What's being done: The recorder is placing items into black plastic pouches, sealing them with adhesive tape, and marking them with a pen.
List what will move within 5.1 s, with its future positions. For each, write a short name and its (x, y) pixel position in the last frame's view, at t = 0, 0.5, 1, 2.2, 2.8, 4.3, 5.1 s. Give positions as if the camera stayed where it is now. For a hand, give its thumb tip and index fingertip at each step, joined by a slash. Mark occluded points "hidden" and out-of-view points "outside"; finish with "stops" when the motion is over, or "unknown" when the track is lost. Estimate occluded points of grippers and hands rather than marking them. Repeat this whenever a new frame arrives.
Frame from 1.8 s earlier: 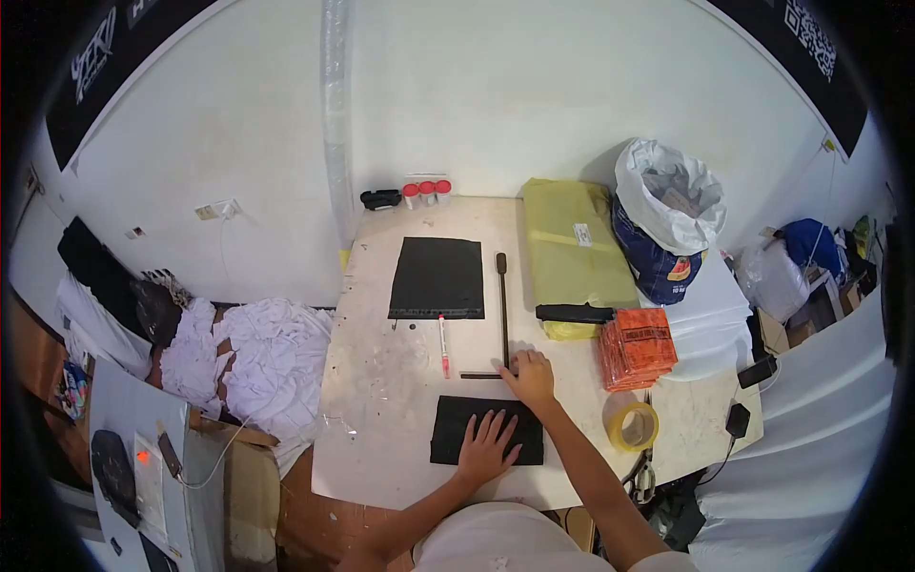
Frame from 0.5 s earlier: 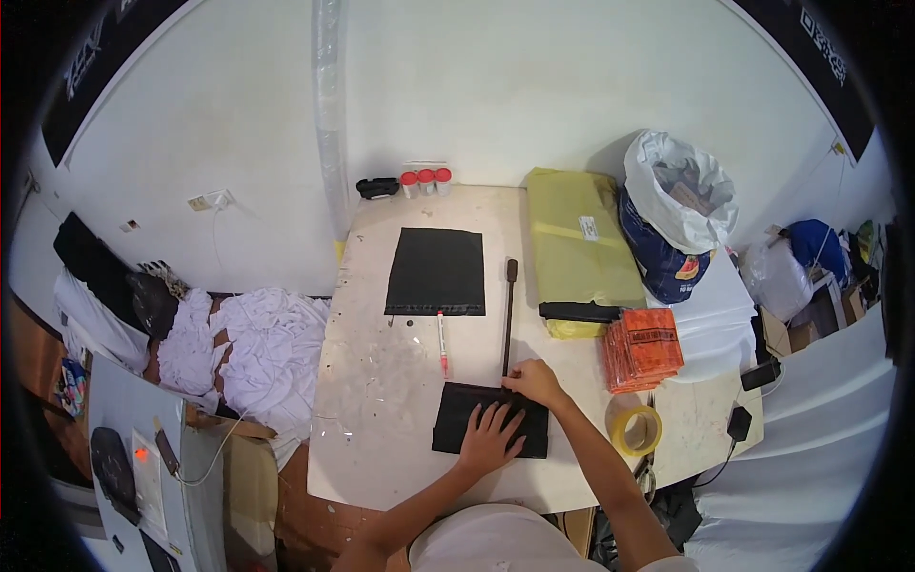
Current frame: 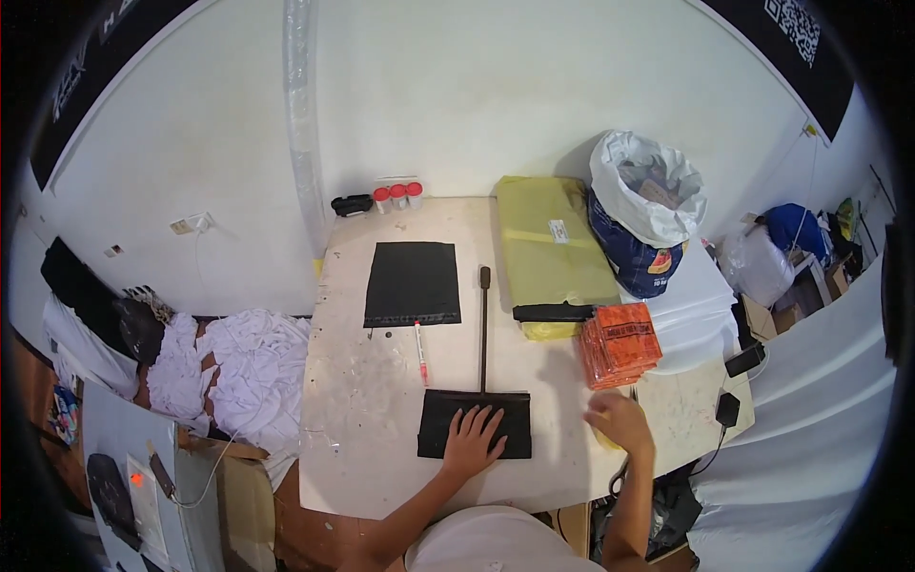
roll of yellowish packing tape: (609, 429) (606, 420) (553, 429) (578, 436) (578, 434) (562, 427) (551, 419)
left hand: (504, 437)/(501, 412) (503, 439)/(500, 411) (558, 471)/(560, 425) (555, 474)/(559, 456) (559, 461)/(563, 455) (521, 448)/(535, 433) (506, 430)/(509, 420)
right hand: (587, 417)/(595, 406) (605, 447)/(608, 440) (553, 475)/(562, 457) (560, 492)/(582, 473) (562, 486)/(582, 467) (549, 459)/(563, 447) (540, 444)/(550, 431)

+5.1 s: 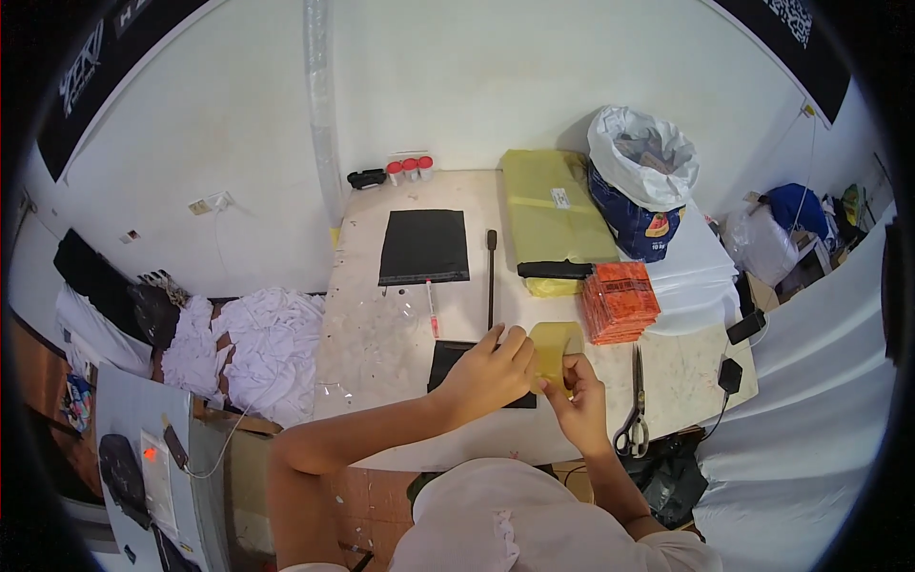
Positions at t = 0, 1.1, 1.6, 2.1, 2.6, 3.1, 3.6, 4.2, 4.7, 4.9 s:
roll of yellowish packing tape: (553, 356) (548, 378) (507, 398) (463, 411) (519, 411) (593, 402) (611, 410) (597, 424) (593, 436) (606, 427)
left hand: (511, 363)/(514, 353) (526, 389)/(538, 367) (504, 377)/(497, 370) (455, 406)/(446, 398) (514, 394)/(505, 388) (580, 375)/(576, 364) (594, 379)/(590, 359) (581, 395)/(565, 393) (551, 323)/(535, 327) (567, 309)/(553, 310)
right hand: (544, 384)/(553, 370) (551, 416)/(559, 396) (548, 395)/(543, 365) (507, 389)/(494, 354) (555, 399)/(554, 371) (592, 426)/(600, 407) (605, 418)/(607, 412) (588, 434)/(588, 434) (584, 470)/(590, 457) (605, 467)/(600, 451)

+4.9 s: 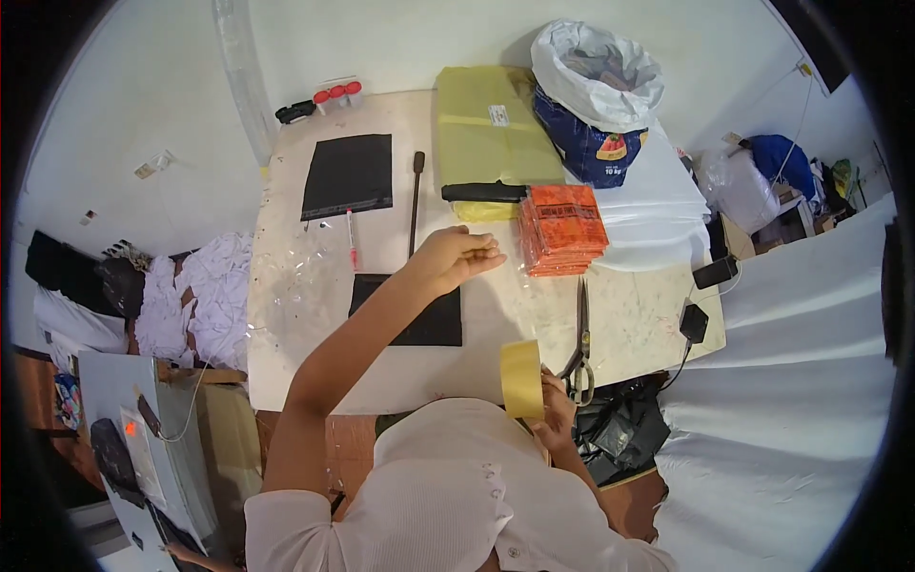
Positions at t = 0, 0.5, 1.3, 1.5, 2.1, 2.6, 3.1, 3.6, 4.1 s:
roll of yellowish packing tape: (522, 380) (508, 361) (505, 353) (504, 345) (504, 345) (504, 345) (504, 345) (504, 345) (499, 336)
large metal scissors: (583, 345) (583, 345) (583, 345) (583, 345) (586, 350) (604, 365) (606, 323) (587, 311) (590, 314)
left hand: (489, 237)/(472, 239) (491, 222)/(489, 222) (490, 167)/(473, 162) (508, 170)/(485, 169) (548, 186)/(534, 181) (554, 182)/(542, 176) (561, 187)/(550, 179) (562, 187)/(550, 179) (538, 157)/(526, 154)
right hand: (532, 421)/(531, 400) (510, 390)/(507, 376) (505, 389)/(505, 369) (540, 380)/(546, 367) (572, 393)/(589, 387) (620, 410)/(634, 385) (631, 372)/(644, 339) (624, 351)/(625, 320) (618, 358)/(624, 331)

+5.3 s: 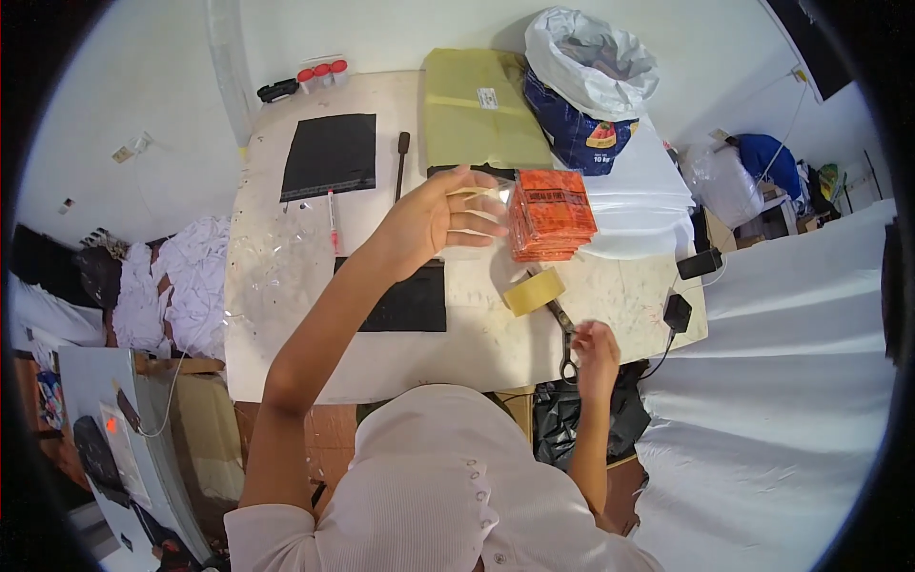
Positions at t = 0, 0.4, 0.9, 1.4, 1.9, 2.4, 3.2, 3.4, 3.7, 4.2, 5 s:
folded black plastic pouch: (400, 299) (400, 299) (400, 299) (400, 299) (400, 299) (400, 299) (400, 299) (400, 299) (400, 299) (400, 299) (364, 289)
strip of clear tape: (489, 217) (452, 298) (412, 309) (403, 306) (403, 293) (400, 292) (400, 288) (402, 287) (402, 289) hidden hidden
left hand: (455, 168)/(487, 188) (435, 267)/(459, 290) (356, 343)/(372, 344) (358, 319)/(361, 308) (360, 290)/(356, 269) (357, 284)/(349, 270) (360, 281)/(353, 265) (361, 281)/(357, 272) (361, 284)/(359, 273) (407, 300)/(406, 277) (395, 313)/(372, 284)
right hand: (595, 328)/(578, 321) (473, 299)/(454, 289) (469, 287)/(478, 268) (454, 302)/(461, 291) (454, 288)/(473, 275) (454, 286)/(464, 277) (458, 281)/(463, 281) (457, 282)/(461, 281) (454, 286)/(451, 281) (433, 303)/(434, 285) (418, 257)/(435, 236)

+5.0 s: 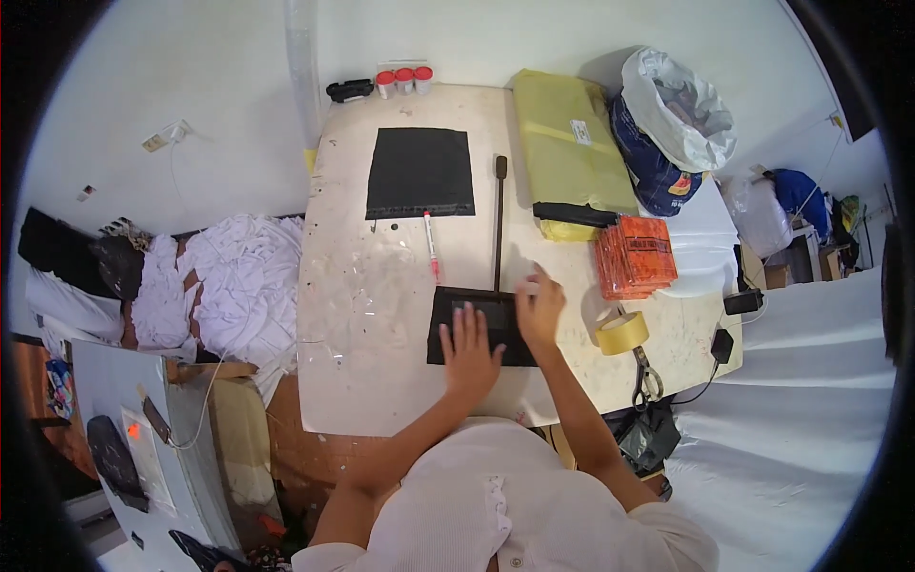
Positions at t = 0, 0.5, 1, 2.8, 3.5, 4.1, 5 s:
folded black plastic pouch: (483, 326) (482, 345) (493, 357) (479, 360) (496, 363) (494, 360) (494, 355)
metal T-handle wrench: (499, 235) (512, 209) stops
left hand: (492, 344)/(470, 313) (469, 369)/(489, 345) (459, 342)/(446, 322) (477, 348)/(473, 351) (496, 355)/(488, 354) (482, 351)/(479, 348) (479, 342)/(478, 336)
right hand: (517, 289)/(534, 269) (513, 251)/(522, 242) (514, 343)/(507, 333) (505, 338)/(499, 330) (519, 349)/(513, 339) (524, 345)/(514, 338) (528, 326)/(540, 331)

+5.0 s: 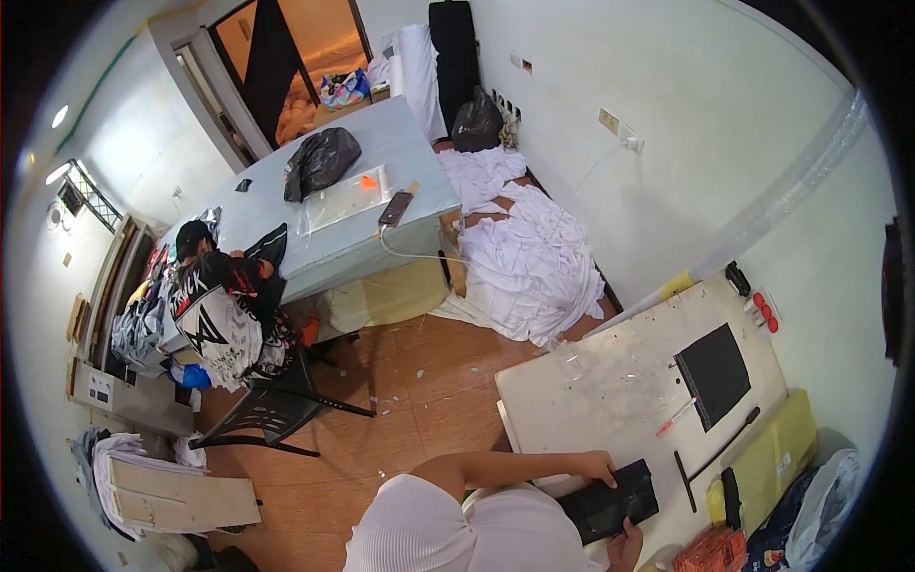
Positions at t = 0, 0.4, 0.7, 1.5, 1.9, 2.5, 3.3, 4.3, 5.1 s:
folded black plastic pouch: (608, 502) (608, 502) (607, 505) (606, 506) (608, 505) (604, 504) (597, 506) (583, 513) (581, 511)
left hand: (612, 486)/(613, 483) (611, 488)/(612, 484) (611, 497)/(615, 491) (613, 499)/(606, 492) (611, 499)/(605, 492) (613, 495)/(612, 492) (606, 486)/(601, 489) (602, 472)/(603, 481) (603, 496)/(595, 488)
right hand: (629, 516)/(627, 527) (629, 520)/(626, 511) (626, 528)/(622, 520) (624, 522)/(622, 515) (626, 522)/(623, 520) (622, 516)/(621, 505) (616, 521)/(610, 515) (604, 535)/(602, 527) (610, 531)/(603, 534)

